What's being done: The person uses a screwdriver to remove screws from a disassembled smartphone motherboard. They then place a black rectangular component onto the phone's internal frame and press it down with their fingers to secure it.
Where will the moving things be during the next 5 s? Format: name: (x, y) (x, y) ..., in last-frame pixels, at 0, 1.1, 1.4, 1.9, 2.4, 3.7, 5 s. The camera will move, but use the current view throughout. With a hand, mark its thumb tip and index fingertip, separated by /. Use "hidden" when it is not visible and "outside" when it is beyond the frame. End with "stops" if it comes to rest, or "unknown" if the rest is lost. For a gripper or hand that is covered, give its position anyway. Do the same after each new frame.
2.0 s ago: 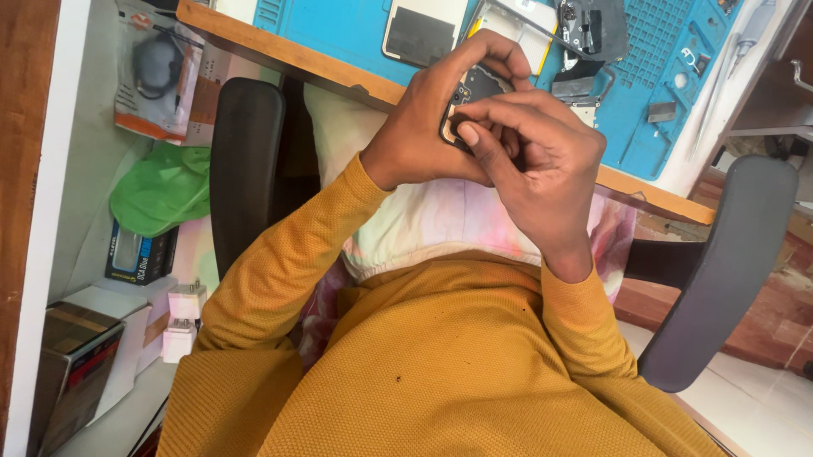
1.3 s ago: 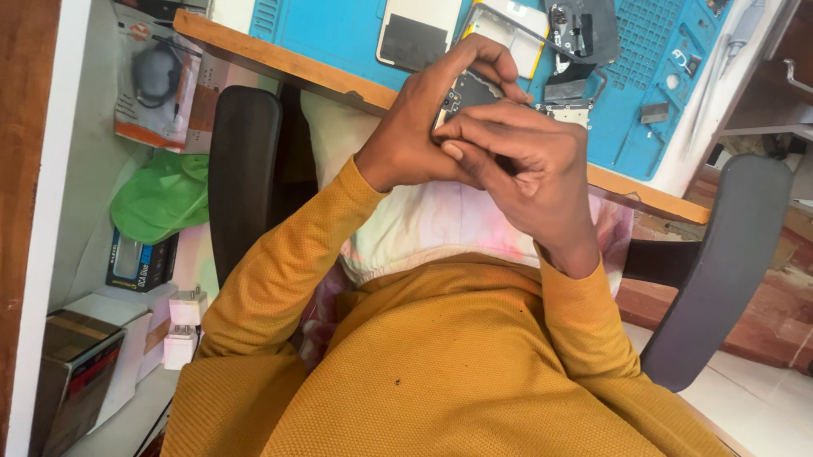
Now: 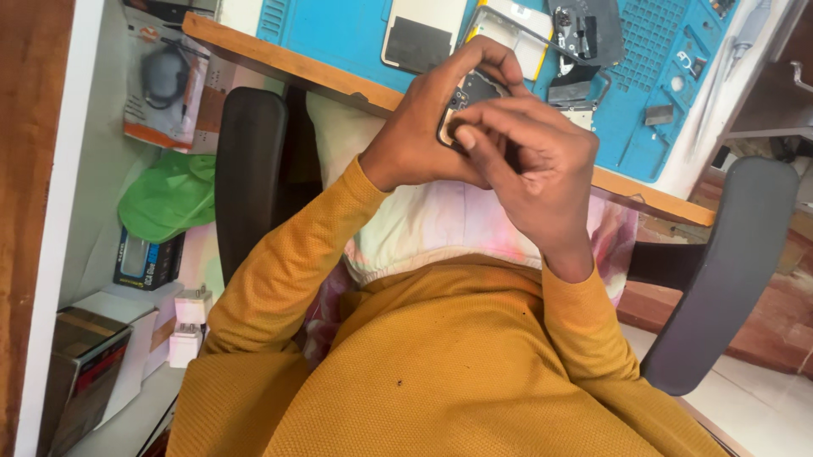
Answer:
smartphone internal frame with black panel: (474, 94) (472, 91) (468, 90) (472, 96) (470, 94) (493, 132) (465, 131)
small black piece: (455, 128) (440, 132) (451, 124) hidden hidden hidden (501, 34)
left hand: (505, 173)/(502, 86) (498, 172)/(497, 82) (494, 173)/(496, 86) (499, 175)/(500, 83) (500, 172)/(501, 83) (459, 120)/outside (438, 41)/(495, 29)
right hand: (462, 130)/(462, 110) (456, 135)/(454, 114) (459, 128)/(456, 108) (455, 137)/(451, 117) (455, 133)/(454, 112) (797, 112)/(787, 106) (502, 47)/(518, 21)

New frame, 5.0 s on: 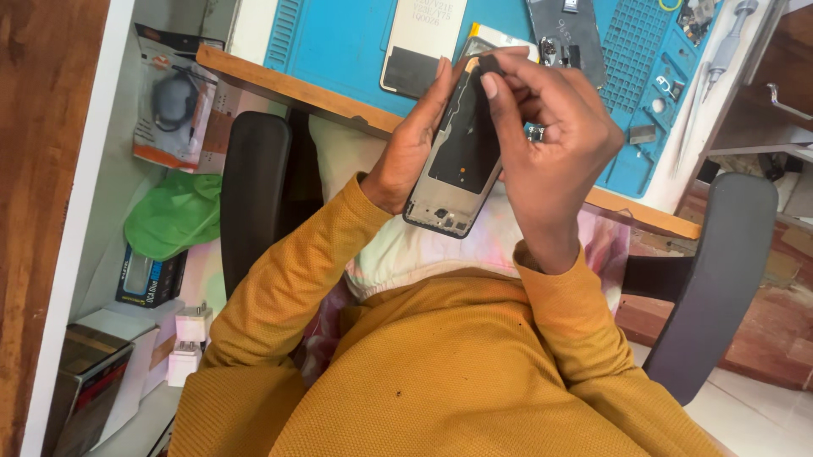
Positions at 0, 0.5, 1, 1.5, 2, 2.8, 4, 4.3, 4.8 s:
smartphone internal frame with black panel: (460, 152) (458, 153) (460, 152) (459, 157) (449, 155) (393, 107) (435, 154) (435, 151) (422, 150)
small black piece: (489, 66) (473, 70) (479, 69) hidden hidden (474, 50) (443, 66) (443, 64) hidden
left hand: (433, 71)/(486, 59) (459, 112)/(465, 56) (455, 125)/(451, 61) (446, 118)/(447, 62) (438, 105)/(443, 56) (348, 24)/(417, 11) (415, 94)/(442, 66) (411, 76)/(457, 69) (408, 85)/(440, 65)
right hand: (491, 77)/(504, 54) (479, 76)/(486, 57) (484, 77)/(493, 55) (476, 86)/(480, 62) (459, 85)/(457, 63) (479, 60)/(483, 46) (449, 77)/(457, 54) (447, 75)/(454, 54) (430, 87)/(431, 66)

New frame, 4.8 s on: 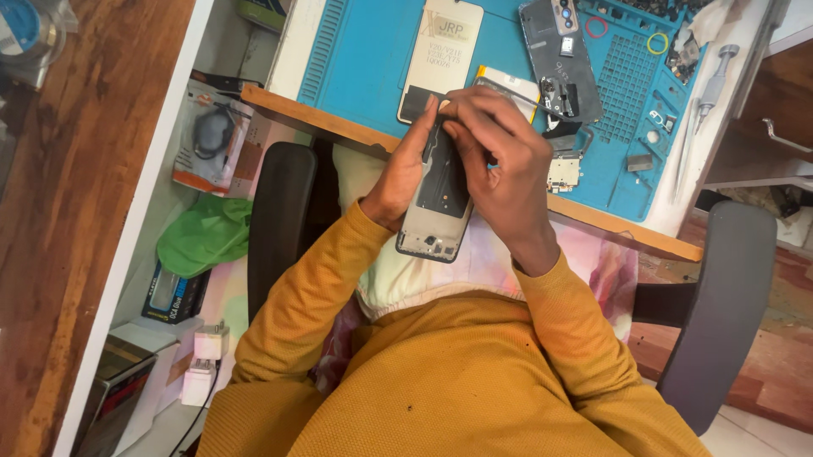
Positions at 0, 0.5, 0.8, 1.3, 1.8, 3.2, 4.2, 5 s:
smartphone internal frame with black panel: (441, 182) (438, 183) (435, 182) (442, 163) (449, 179) stops
left hand: (429, 121)/(458, 104) (427, 99)/(480, 112) (425, 95)/(472, 107) (424, 87)/(470, 103) (416, 89)/(489, 116) (431, 96)/(481, 110) (418, 94)/(485, 127) (418, 98)/(483, 115)
right hand: (450, 123)/(452, 104) (442, 139)/(445, 120) (434, 152)/(435, 134) (416, 201)/(418, 183) (459, 123)/(463, 98) (449, 115)/(452, 95) (484, 117)/(472, 112) (470, 119)/(475, 104)

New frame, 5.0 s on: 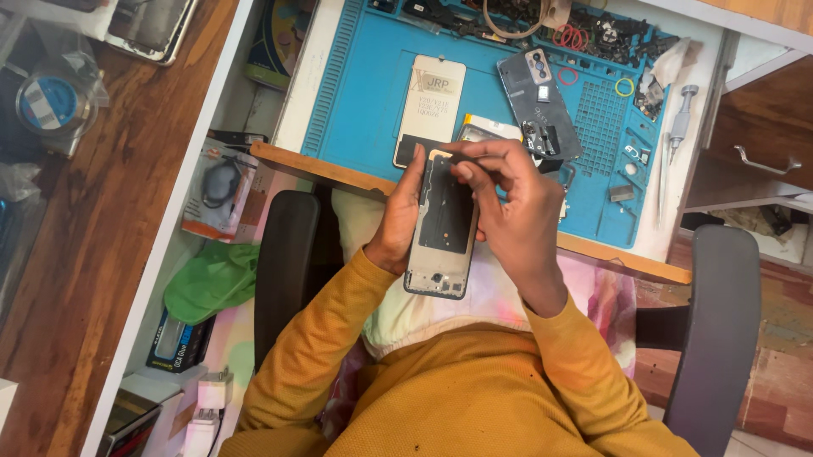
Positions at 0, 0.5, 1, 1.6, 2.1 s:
small black piece: (457, 161) (446, 151) (440, 153) hidden hidden
right hand: (462, 164)/(466, 151) (450, 157)/(453, 140) (447, 159)/(448, 144) stops

